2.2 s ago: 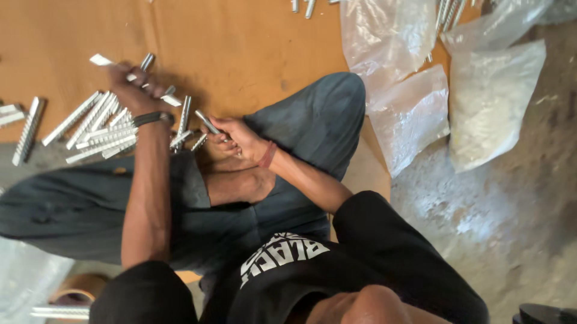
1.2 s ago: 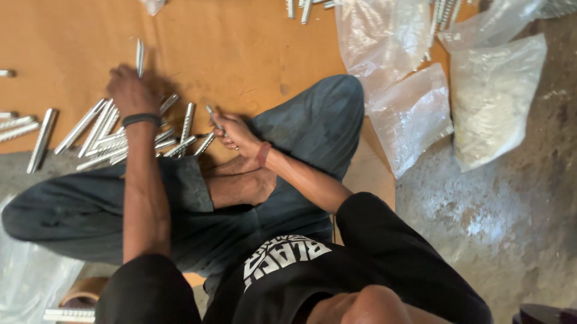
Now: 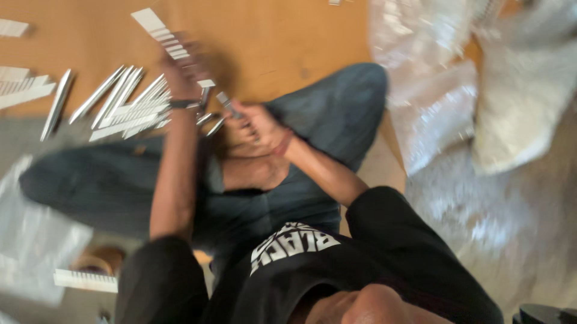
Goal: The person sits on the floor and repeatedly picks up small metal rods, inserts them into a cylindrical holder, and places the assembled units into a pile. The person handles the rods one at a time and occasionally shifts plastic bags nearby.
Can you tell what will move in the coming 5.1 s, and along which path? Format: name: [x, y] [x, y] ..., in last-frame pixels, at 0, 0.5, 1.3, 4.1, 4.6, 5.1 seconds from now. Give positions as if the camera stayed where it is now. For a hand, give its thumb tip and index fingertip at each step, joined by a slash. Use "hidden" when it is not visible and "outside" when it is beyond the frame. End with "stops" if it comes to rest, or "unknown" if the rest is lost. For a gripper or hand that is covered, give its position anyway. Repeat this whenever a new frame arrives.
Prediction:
small cylindrical metal tool: [229, 106] [225, 101] [219, 93] hidden hidden hidden
crumpled clear plastic bag of small parts: [419, 31] [419, 31] [447, 85] [424, 138] stops
flat clear plastic bag: [433, 115] [433, 115] [433, 115] [450, 204] [493, 202] [451, 121]
left hand: [156, 36]/[182, 46] outside [412, 101]/[417, 87] unknown
right hand: [236, 102]/[229, 117] [231, 101]/[237, 113] [234, 101]/[236, 115] [437, 193]/[440, 210] [484, 221]/[491, 221] [441, 147]/[458, 142]

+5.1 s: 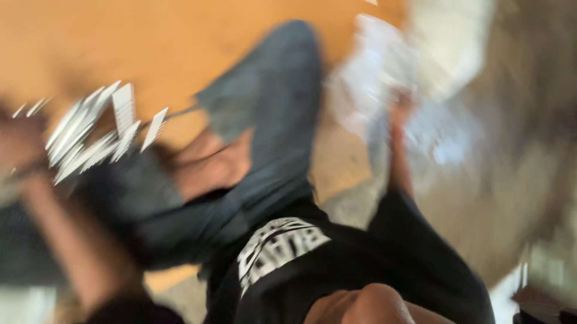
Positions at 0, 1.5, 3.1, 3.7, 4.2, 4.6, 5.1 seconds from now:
small cylindrical metal tool: hidden [157, 87] [157, 112] [145, 106] [137, 112] [143, 113] [149, 110]
perforated silver metal rod: hidden hidden hidden [58, 105] [67, 107] [69, 98] [54, 74]
right hand: [388, 87]/[400, 78] [159, 94]/[162, 93] [152, 106]/[155, 119] [146, 103]/[151, 119] [137, 118]/[147, 116] [143, 121]/[149, 118] [158, 112]/[168, 115]

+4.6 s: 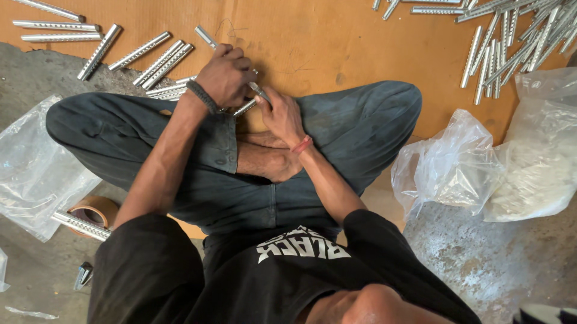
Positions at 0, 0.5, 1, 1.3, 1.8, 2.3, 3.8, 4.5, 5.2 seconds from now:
small cylindrical metal tool: [261, 93] [263, 93] [258, 91] [261, 91] [277, 75] [283, 82] [271, 80] [262, 82] [266, 93]
perforated silver metal rod: [225, 55] [224, 34] hidden hidden hidden hidden hidden hidden hidden
perforated silver metal rod: hidden hidden hidden [211, 74] [251, 44] [225, 58] hidden hidden hidden
perforated silver metal rod: [140, 50] [140, 50] [140, 50] [140, 50] [140, 50] [140, 50] [140, 50] [226, 52] [229, 57]
left hand: [244, 91]/[248, 84] [256, 70]/[262, 55] [247, 45]/[247, 35] [233, 76]/[233, 66] [259, 45]/[263, 38] [257, 71]/[262, 61] [221, 53]/[219, 44] [213, 24]/[220, 27] [206, 40]/[215, 34]
right hand: [257, 98]/[261, 99] [269, 98]/[272, 105] [259, 94]/[261, 102] [260, 94]/[262, 104] [275, 81]/[273, 87] [277, 86]/[279, 84] [267, 83]/[271, 88] [260, 88]/[263, 93] [260, 95]/[264, 94]

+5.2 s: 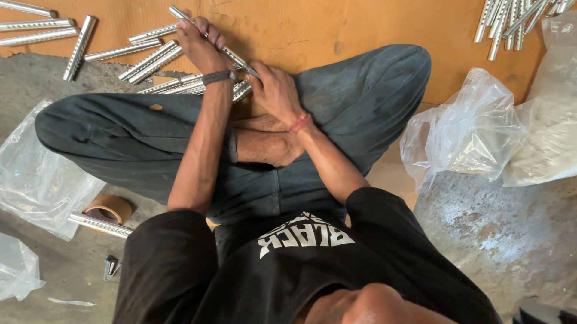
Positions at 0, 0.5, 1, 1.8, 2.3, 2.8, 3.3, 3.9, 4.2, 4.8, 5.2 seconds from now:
small cylindrical metal tool: [253, 73] [256, 74] [259, 72] [266, 63] [259, 91] [253, 78] [248, 66] [246, 62] [250, 73] [251, 79] [254, 72]
perforated silver metal rod: [209, 38] [233, 7] hidden hidden hidden hidden hidden hidden hidden hidden hidden
perforated silver metal rod: [160, 31] [160, 31] [160, 31] [210, 42] [162, 16] hidden hidden hidden hidden hidden hidden
perforated silver metal rod: hidden hidden hidden hidden hidden hidden [166, 68] [203, 39] [207, 34] [228, 2] hidden
left hand: [182, 20]/[191, 13] outside [206, 8]/outside [232, 48]/[238, 43] [197, 11]/[196, 20] outside [176, 68]/[172, 53] [186, 2]/[199, 6] [174, 6]/[187, 8] outside [177, 30]/[174, 18]
right hand: [247, 76]/[252, 74] [261, 68]/[254, 84] [261, 61]/[253, 75] [258, 65]/[264, 69] [260, 83]/[261, 104] [254, 72]/[257, 84] [249, 70]/[254, 81] [247, 69]/[248, 75] [244, 74]/[251, 81] [254, 68]/[249, 83] [258, 61]/[252, 76]

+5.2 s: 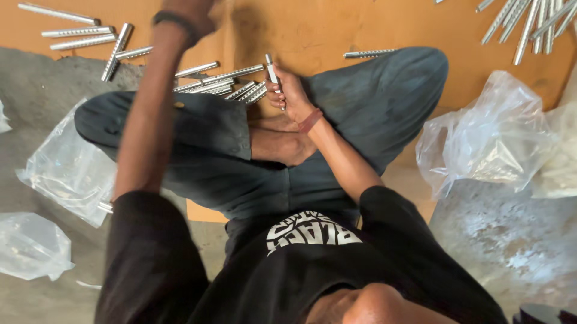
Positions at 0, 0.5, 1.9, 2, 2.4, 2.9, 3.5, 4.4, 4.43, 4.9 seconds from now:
small cylindrical metal tool: [272, 75] [265, 65] [267, 67] [269, 67] [278, 66] [266, 63] [269, 75] [288, 59] [288, 61] [279, 76]
perforated silver metal rod: [189, 71] [212, 49] outside hidden hidden hidden hidden hidden hidden hidden
perforated silver metal rod: hidden hidden hidden hidden [230, 73] [213, 17] [232, 29] [241, 27] [241, 25] [244, 29]
left hand: [204, 37]/[202, 26] [220, 59]/[232, 46] outside outside [257, 43]/[256, 26] outside [211, 10]/[230, 15] [265, 45]/[261, 40] [264, 46]/[261, 41] [259, 53]/[253, 49]
right hand: [277, 65]/[270, 79] [264, 67]/[266, 77] [271, 68]/[270, 84] [272, 70]/[272, 85] [279, 60]/[274, 75] [270, 68]/[267, 77] [263, 75]/[268, 72] [280, 62]/[288, 63] [279, 63]/[288, 65] [278, 63]/[275, 79]

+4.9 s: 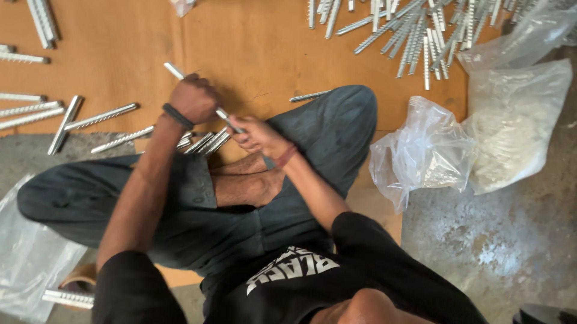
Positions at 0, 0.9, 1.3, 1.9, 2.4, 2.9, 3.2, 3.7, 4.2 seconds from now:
small cylindrical metal tool: [234, 126] [225, 116] [222, 121] [225, 121] [225, 138] [227, 131] [229, 127] [216, 118] [226, 124]
perforated silver metal rod: [124, 140] [124, 140] [121, 137] [177, 105] [174, 105] hidden hidden hidden hidden
perforated silver metal rod: [101, 117] [101, 117] [101, 117] [101, 117] [101, 117] [101, 117] [78, 106] [168, 83] [189, 92]
left hand: [213, 108]/[207, 105] [356, 24]/outside [150, 124]/[151, 117] [194, 118]/[197, 109] [193, 117]/[186, 116] [290, 24]/outside [118, 65]/[99, 60] [147, 62]/[155, 66] [171, 74]/[184, 74]
right hand: [231, 114]/[230, 129] [232, 123]/[236, 135] [225, 119]/[228, 134] [222, 122]/[230, 125] [223, 131]/[225, 147] [230, 123]/[235, 131] [229, 118]/[227, 132] [221, 121]/[222, 133] [222, 123]/[224, 130]

